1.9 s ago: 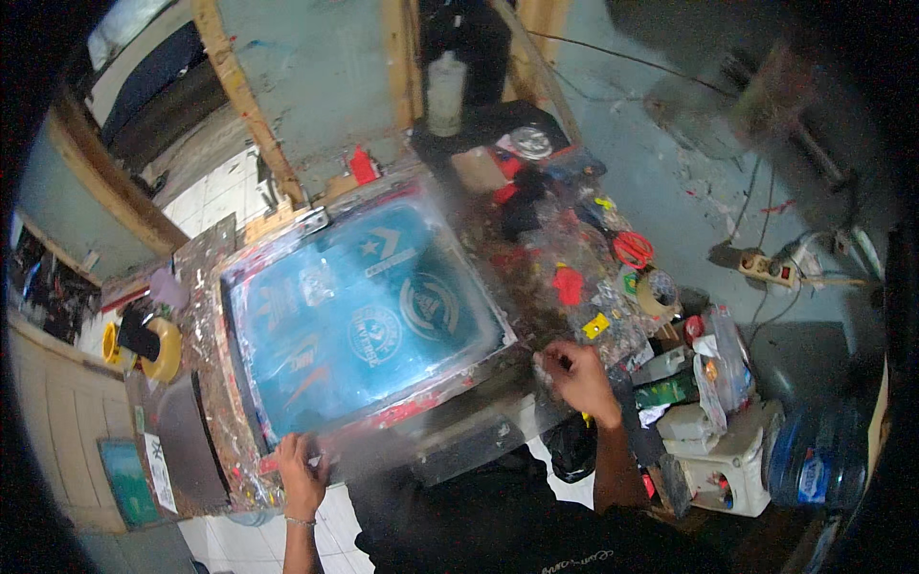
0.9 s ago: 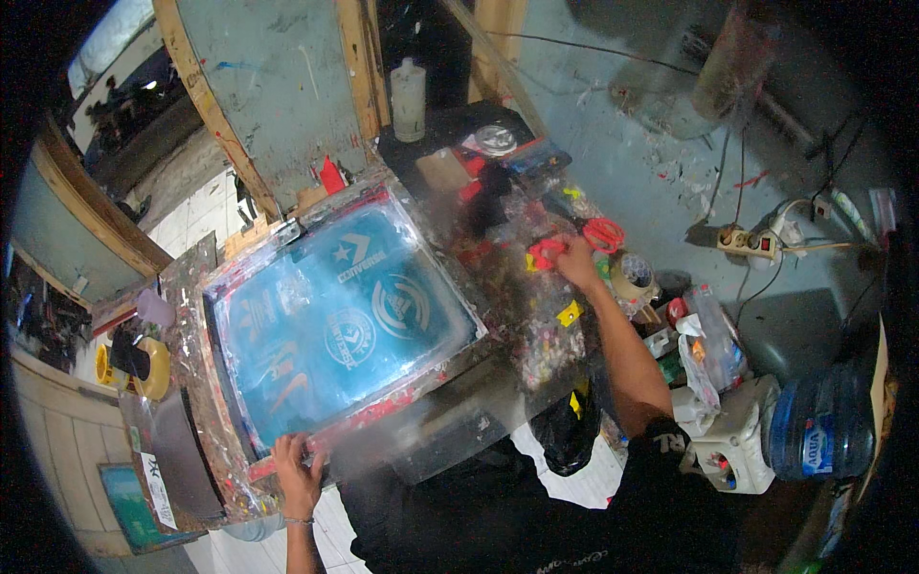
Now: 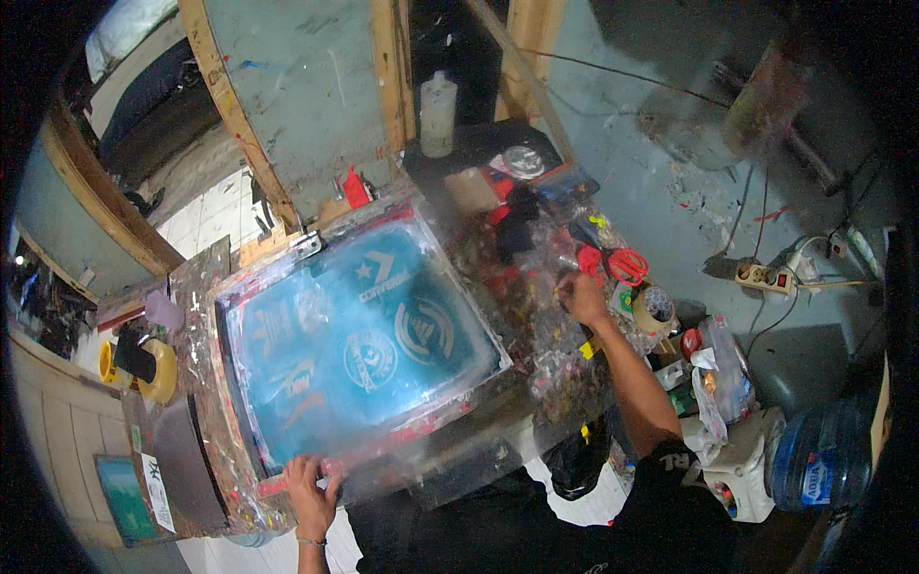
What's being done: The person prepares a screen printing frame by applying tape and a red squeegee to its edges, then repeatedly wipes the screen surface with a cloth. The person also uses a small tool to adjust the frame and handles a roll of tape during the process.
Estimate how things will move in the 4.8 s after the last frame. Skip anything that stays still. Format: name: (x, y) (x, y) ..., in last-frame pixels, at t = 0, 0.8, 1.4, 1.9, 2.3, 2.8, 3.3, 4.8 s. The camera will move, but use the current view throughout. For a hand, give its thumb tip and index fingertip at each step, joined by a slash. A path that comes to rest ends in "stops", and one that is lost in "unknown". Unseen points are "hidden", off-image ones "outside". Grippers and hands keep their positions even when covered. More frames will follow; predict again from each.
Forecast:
red and black fabric bundle: (510, 211) (509, 197) (482, 133) (468, 141) stops
clear plastic sheet: (474, 416) (474, 416) (474, 416) (474, 416) (472, 420) (474, 424) (474, 423) (485, 432)
left hand: (344, 475)/(322, 460) (339, 482)/(319, 458) (335, 489)/(318, 466) (342, 493)/(322, 474) (344, 477)/(320, 461) (341, 474)/(319, 457) (345, 473)/(323, 454) (314, 463)/(287, 439)
right hand: (561, 294)/(561, 289) (507, 221)/(519, 215) (488, 139)/(506, 147) (543, 258)/(548, 244) (566, 292)/(563, 286) (569, 293)/(568, 283) (602, 347)/(601, 342) (575, 382)/(568, 346)

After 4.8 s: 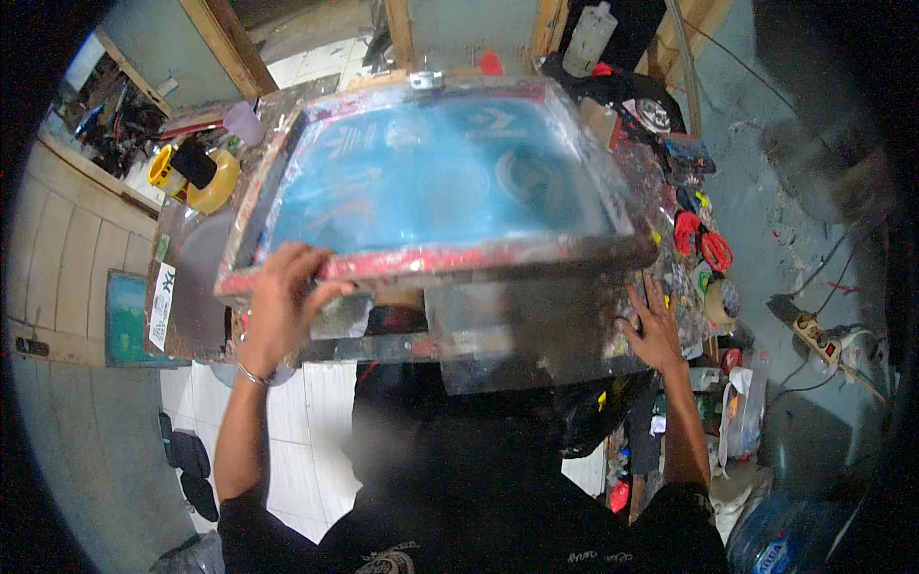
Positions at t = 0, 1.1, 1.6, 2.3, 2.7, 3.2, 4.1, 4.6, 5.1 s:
blue screen printing frame: (438, 175) (423, 196) (433, 191) (428, 192) (431, 196) (438, 210) (421, 185) (406, 154) (420, 194)
clear plastic sheet: (531, 330) (508, 327) (517, 316) (502, 326) (503, 330) (528, 326) (518, 362) (506, 318) (508, 322)
left hand: (347, 291)/(327, 258) (380, 324)/(363, 298) (373, 327)/(357, 301) (378, 327)/(363, 301) (378, 331)/(363, 305) (368, 351)/(357, 320) (355, 327)/(340, 284) (335, 264)/(314, 236) (379, 321)/(360, 299)
right hand: (625, 324)/(631, 285) (626, 306)/(633, 266) (617, 309)/(625, 269) (621, 306)/(624, 264) (621, 310)/(624, 267) (618, 323)/(625, 276) (625, 321)/(638, 290) (617, 301)/(628, 265) (627, 294)/(626, 260)

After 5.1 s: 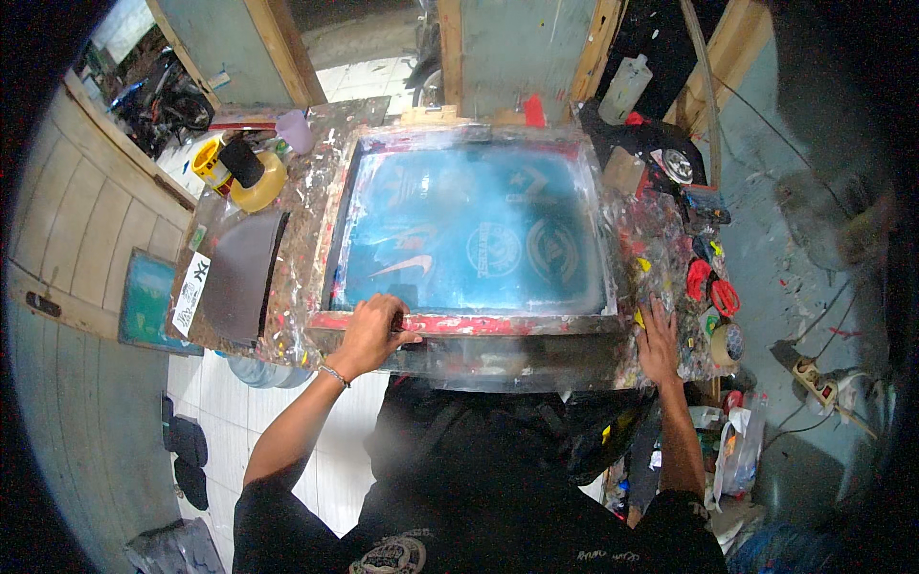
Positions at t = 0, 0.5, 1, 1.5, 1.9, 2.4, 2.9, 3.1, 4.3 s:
blue screen printing frame: (468, 227) (471, 228) (470, 229) (471, 232) (469, 233) (469, 233) (471, 231) (474, 232) (486, 228)
left hand: (418, 338)/(403, 316) (420, 339)/(403, 316) (419, 342)/(404, 319) (421, 342)/(405, 321) (419, 342)/(403, 322) (418, 346)/(403, 322) (416, 343)/(402, 322) (420, 342)/(404, 321) (604, 278)/(606, 260)
right hand: (642, 335)/(644, 304) (638, 335)/(644, 302) (638, 341)/(641, 304) (638, 341)/(642, 304) (639, 340)/(642, 302) (638, 339)/(641, 301) (637, 337)/(641, 303) (638, 338)/(642, 303) (640, 280)/(641, 270)

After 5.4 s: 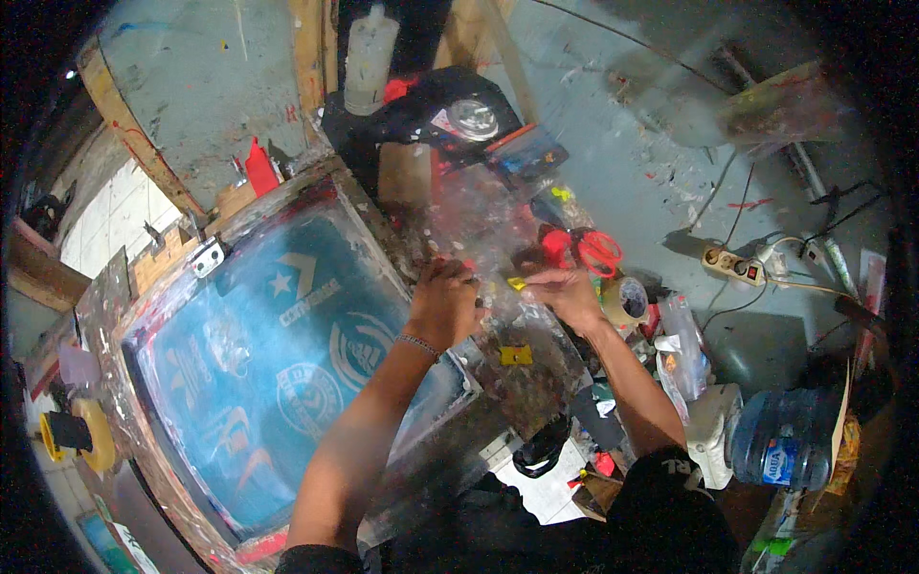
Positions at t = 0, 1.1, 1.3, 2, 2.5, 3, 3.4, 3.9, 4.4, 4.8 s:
small yellow tape tab: (517, 284) (495, 286) (495, 287) (493, 284) (502, 286) stops
wide yellow tape tab: (515, 354) (515, 354) (515, 354) (515, 354) (504, 352) (519, 369) (547, 346) (533, 343) stops
left hand: (484, 313)/(473, 289) (492, 320)/(488, 284) (485, 302)/(485, 279) (482, 317)/(484, 283) (483, 321)/(479, 274) (489, 316)/(485, 287) (519, 363)/(519, 341) (529, 384)/(524, 347) (537, 385)/(535, 345) (537, 385)/(534, 342)
right hand: (527, 294)/(526, 283) (507, 278)/(500, 273) (505, 278)/(499, 275) (505, 278)/(498, 274) (514, 349)/(514, 337) (533, 365)/(525, 357) (556, 341)/(552, 337) (539, 338)/(535, 331) (547, 336)/(540, 332) (545, 332)/(544, 330)

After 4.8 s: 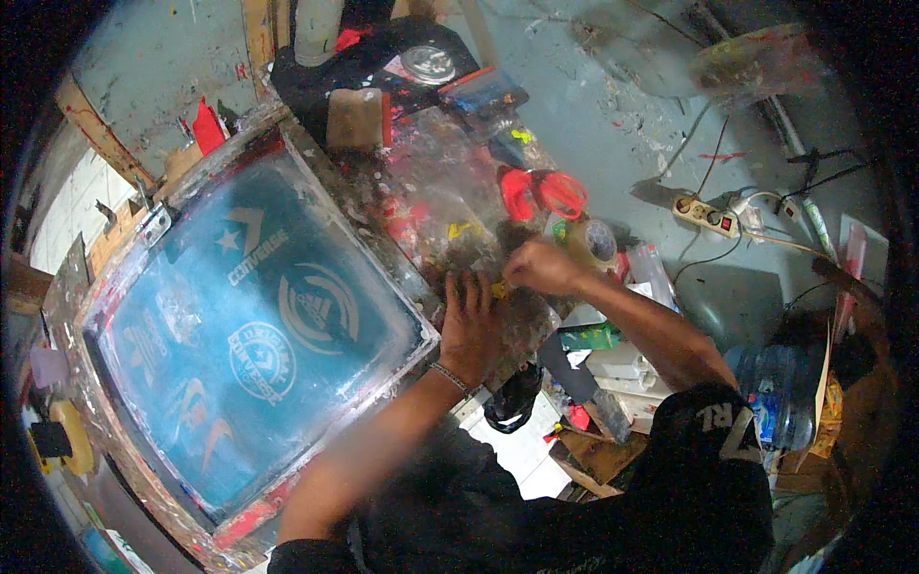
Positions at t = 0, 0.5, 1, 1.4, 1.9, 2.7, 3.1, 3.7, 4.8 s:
roll of clear packing tape: (592, 244) (592, 244) (592, 244) (592, 244) (589, 241) (604, 286) (429, 489) (407, 526) (562, 545)
right hand: (510, 279)/(509, 278) (511, 284)/(510, 282) (515, 284)/(516, 281) (506, 288)/(522, 281) (556, 266)/(568, 269) (616, 291)/(614, 291) (428, 466)/(424, 467) (423, 549)/(396, 481) outside

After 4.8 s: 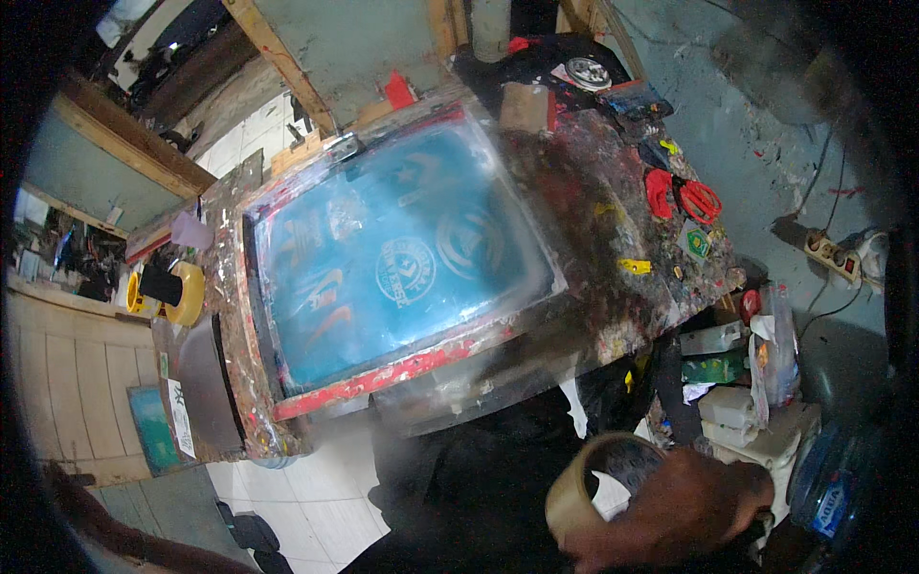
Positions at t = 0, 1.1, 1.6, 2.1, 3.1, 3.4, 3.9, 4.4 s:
roll of clear packing tape: (603, 495) (703, 275) stops
strip of clear tape: hidden hidden hidden (332, 310) (451, 247) (447, 254) stops
right hand: (596, 569)/(554, 546) (684, 286)/(690, 246) (560, 461)/(554, 424) (512, 418)/(506, 402) (514, 386)/(512, 384) (513, 380)/(511, 381) stops

